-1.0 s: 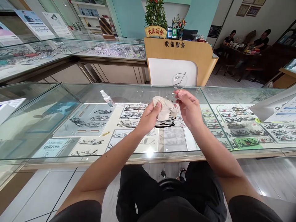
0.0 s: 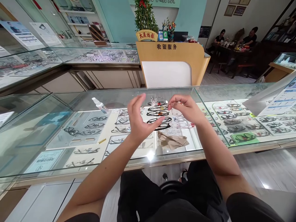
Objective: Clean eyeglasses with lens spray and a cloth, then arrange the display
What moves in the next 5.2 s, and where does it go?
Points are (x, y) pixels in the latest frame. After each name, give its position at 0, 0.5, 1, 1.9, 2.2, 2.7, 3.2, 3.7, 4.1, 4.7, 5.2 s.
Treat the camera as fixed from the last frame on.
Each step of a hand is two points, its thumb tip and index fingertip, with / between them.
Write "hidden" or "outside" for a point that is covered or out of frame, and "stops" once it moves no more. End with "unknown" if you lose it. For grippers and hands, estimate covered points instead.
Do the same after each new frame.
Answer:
round thin wire-frame glasses: (164, 105) (160, 102) (148, 36) (154, 52) (155, 52) (153, 50) (154, 50) (154, 51) (152, 52) (152, 50) (150, 50)
left hand: (165, 117)/(148, 97) (160, 110)/(147, 97) (145, 53)/(115, 28) (148, 64)/(129, 43) (148, 64)/(130, 42) (142, 60)/(127, 45) (144, 62)/(133, 53) (146, 64)/(130, 55) (147, 64)/(123, 52) (145, 63)/(128, 54) (145, 65)/(120, 49)
right hand: (171, 104)/(170, 109) (167, 104)/(166, 103) (162, 57)/(178, 30) (167, 64)/(174, 48) (163, 63)/(173, 51) (165, 61)/(173, 48) (164, 61)/(172, 47) (165, 61)/(170, 45) (166, 64)/(168, 48) (166, 60)/(173, 42) (164, 63)/(170, 40)

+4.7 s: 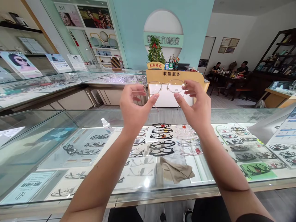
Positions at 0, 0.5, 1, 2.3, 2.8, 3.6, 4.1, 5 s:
round thin wire-frame glasses: (164, 87) (163, 87) (165, 88) (171, 97) (169, 103) (166, 101) (163, 94) (145, 120)
left hand: (157, 95)/(144, 89) (157, 97)/(139, 87) (160, 99)/(141, 86) (165, 107)/(152, 89) (168, 115)/(158, 91) (164, 106)/(154, 88) (169, 102)/(167, 102) (140, 121)/(140, 121)
right hand: (175, 95)/(181, 81) (173, 96)/(178, 80) (184, 89)/(182, 85) (184, 93)/(182, 91) (170, 106)/(172, 108) (167, 104)/(170, 106) (161, 102)/(162, 104) (167, 101)/(180, 113)

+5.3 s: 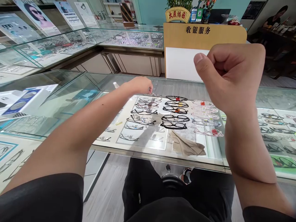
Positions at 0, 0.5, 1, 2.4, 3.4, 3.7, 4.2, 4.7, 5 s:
round thin wire-frame glasses: (155, 90) (154, 96) stops
dark thin-rimmed glasses: (143, 120) (143, 120) (138, 125) (221, 48) (184, 73) (158, 97) (143, 128) (145, 125) (145, 125)
metal-frame glasses with tag: hidden hidden (140, 100) (140, 100) (140, 100) (140, 100) (140, 100) (150, 98) (152, 97)
left hand: (149, 94)/(150, 94) (148, 96)/(149, 95) (139, 122)/(140, 124) (212, 57)/(203, 76) (188, 78)/(179, 80) (159, 95)/(156, 96) (142, 121)/(142, 123) (147, 103)/(149, 104) (150, 103)/(151, 102)
right hand: (194, 56)/(217, 81) (192, 65)/(208, 84) (187, 74)/(200, 87) (201, 64)/(202, 79) (181, 78)/(188, 89) (169, 97)/(176, 103) (175, 89)/(183, 97) (176, 89)/(183, 97) (180, 85)/(186, 94)

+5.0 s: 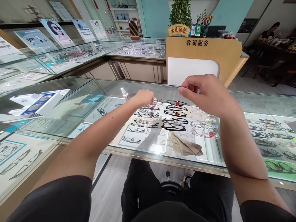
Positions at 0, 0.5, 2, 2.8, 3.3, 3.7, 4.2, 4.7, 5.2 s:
metal-frame glasses with tag: (154, 101) (167, 84) (199, 74) (200, 75) (199, 74) (197, 61) (187, 64) (191, 65) (191, 67)
left hand: (153, 107)/(153, 106) (166, 85)/(163, 87) (193, 79)/(192, 57) (195, 82)/(192, 62) (194, 79)/(193, 58) (191, 65)/(186, 70) (191, 68)/(184, 73) (193, 73)/(185, 77) (190, 74)/(184, 78)
right hand: (178, 90)/(184, 97) (182, 89)/(186, 95) (197, 71)/(210, 82) (197, 73)/(211, 83) (200, 70)/(211, 82) (203, 60)/(204, 78) (189, 69)/(195, 80) (185, 71)/(194, 77) (184, 75)/(194, 82)

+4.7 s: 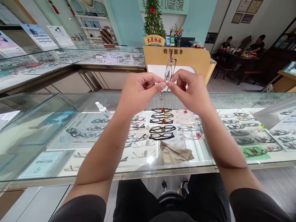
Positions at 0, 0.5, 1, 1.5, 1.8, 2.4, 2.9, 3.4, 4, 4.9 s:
small white lens spray bottle: (103, 110) (103, 110) (103, 110) (103, 110) (103, 110) (103, 110) (103, 110) (103, 110) (103, 110) (127, 99)
metal-frame glasses with tag: (168, 77) (168, 78) (163, 74) (155, 68) (155, 78) (140, 65) (143, 70) (171, 92) (177, 99) (180, 96)
left hand: (171, 85)/(165, 88) (169, 85)/(164, 88) (162, 80)/(156, 83) (156, 77)/(149, 81) (158, 82)/(153, 85) (144, 65)/(140, 72) (148, 65)/(142, 74) (168, 100)/(165, 99) (112, 107)/(103, 99) (118, 83)/(130, 100)
right hand: (163, 82)/(173, 87) (163, 86)/(174, 91) (169, 84)/(177, 89) (189, 66)/(184, 69) (165, 82)/(163, 75) (168, 90)/(170, 91) (167, 98)/(171, 98) (158, 110)/(155, 102) (169, 107)/(164, 109) (177, 103)/(171, 108)

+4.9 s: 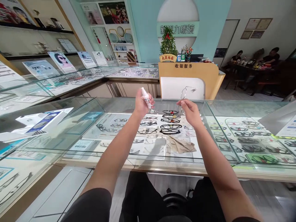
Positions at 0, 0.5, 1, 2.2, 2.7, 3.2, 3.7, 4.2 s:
beige cleaning cloth: (180, 145) (180, 145) (180, 145) (180, 145) (180, 145) (180, 145) (182, 144) (178, 136)
small white lens spray bottle: (147, 99) (159, 109) (162, 110) (159, 107) (115, 110) (113, 117) (119, 114) (119, 114)
metal-frame glasses with tag: (184, 96) (175, 103) (170, 105) (181, 100) (184, 98) (183, 98) (185, 96) (189, 95)
left hand: (143, 88)/(148, 100) (155, 97)/(162, 112) (164, 102)/(165, 114) (162, 102)/(163, 110) (126, 112)/(121, 112) (123, 118)/(116, 119) (178, 139)/(180, 137) (178, 127)/(175, 132)
right hand: (181, 101)/(177, 106) (172, 108)/(169, 115) (170, 109)/(167, 117) (180, 103)/(175, 108) (184, 101)/(178, 106) (182, 102)/(177, 107) (185, 100)/(180, 106) (188, 99)/(183, 104)

